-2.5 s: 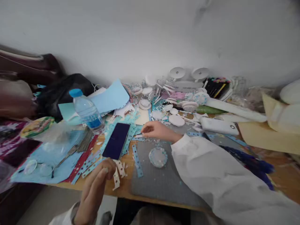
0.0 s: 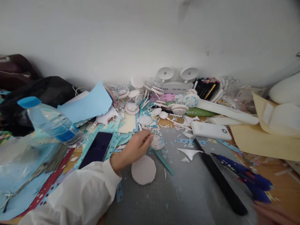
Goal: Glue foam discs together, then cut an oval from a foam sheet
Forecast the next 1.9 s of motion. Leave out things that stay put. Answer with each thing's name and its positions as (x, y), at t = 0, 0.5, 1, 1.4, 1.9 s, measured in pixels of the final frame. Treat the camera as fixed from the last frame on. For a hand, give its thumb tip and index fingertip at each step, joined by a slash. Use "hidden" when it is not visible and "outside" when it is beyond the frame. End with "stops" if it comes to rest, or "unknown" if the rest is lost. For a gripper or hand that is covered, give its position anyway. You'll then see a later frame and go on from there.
tiny white foam piece: hidden (150, 140) (150, 165) (149, 170) (149, 172)
left hand: (155, 136)/(153, 143) (151, 142)/(156, 141) (150, 169)/(154, 166) (151, 175)/(152, 185) (148, 174)/(147, 188)

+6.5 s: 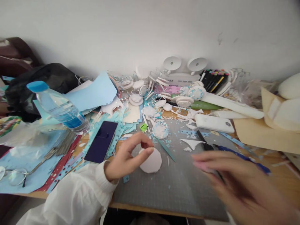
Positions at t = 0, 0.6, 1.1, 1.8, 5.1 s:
small pink bead: (201, 165) (155, 147) (158, 151) (171, 132) (169, 131)
left hand: (152, 150)/(153, 149) (156, 154)/(158, 152) (158, 157)/(162, 154) (156, 152)/(158, 144) (142, 137)/(159, 143)
right hand: (194, 166)/(188, 163) (157, 151)/(155, 146) (160, 154)/(156, 152) (174, 131)/(176, 133) unknown

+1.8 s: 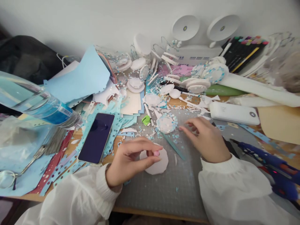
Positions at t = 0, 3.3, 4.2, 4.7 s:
blue hot glue gun: (272, 162) hidden (202, 157) (205, 160)
small pink bead: (157, 153) hidden (154, 136) (154, 136)
left hand: (162, 160)/(166, 149) (142, 134)/(165, 142) (143, 136)/(166, 142) (144, 138)/(165, 140)

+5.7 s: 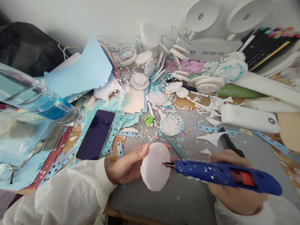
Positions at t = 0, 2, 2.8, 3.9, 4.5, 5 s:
large white foam disc: (156, 166) (145, 179) (140, 160) (138, 158) (140, 160) (150, 166)
blue hot glue gun: (225, 176) (292, 173) stops
small pink bead: (157, 138) (157, 138) (170, 151) (169, 150) (173, 146) (160, 167)
left hand: (148, 145)/(171, 146) (142, 151)/(169, 172) (135, 135)/(161, 148) (133, 133)/(163, 142) (134, 136)/(164, 144) (144, 144)/(167, 148)
right hand: (203, 166)/(209, 164) (220, 171)/(219, 167) (172, 150)/(171, 151) (170, 153)/(169, 152) (176, 147)/(174, 147) (163, 170)/(159, 170)

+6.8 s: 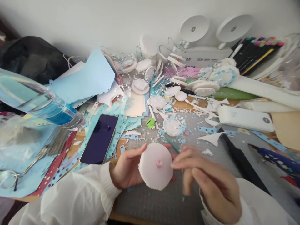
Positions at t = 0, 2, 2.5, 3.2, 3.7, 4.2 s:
large white foam disc: (156, 166) (145, 163) (150, 167) (155, 168) (158, 163) (158, 164)
blue hot glue gun: (281, 164) (281, 164) (263, 160) (234, 153) (214, 160) (212, 161)
small pink bead: (159, 164) (147, 161) (154, 164) (159, 165) (161, 160) (162, 161)
left hand: (148, 143)/(172, 147) (138, 140)/(167, 152) (141, 146)/(169, 151) (145, 149)/(165, 146) (148, 146)/(167, 145) (150, 148)/(168, 144)

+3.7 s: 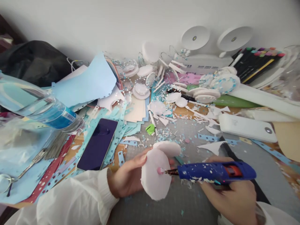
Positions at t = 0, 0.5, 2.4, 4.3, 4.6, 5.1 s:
blue hot glue gun: (215, 172) (213, 172) (219, 181) hidden outside hidden
second white foam disc: (167, 149) (167, 149) (167, 149) (167, 149) (167, 149) (180, 156)
right hand: (200, 173)/(205, 168) (199, 172)/(204, 169) (207, 170)/(211, 173) unknown

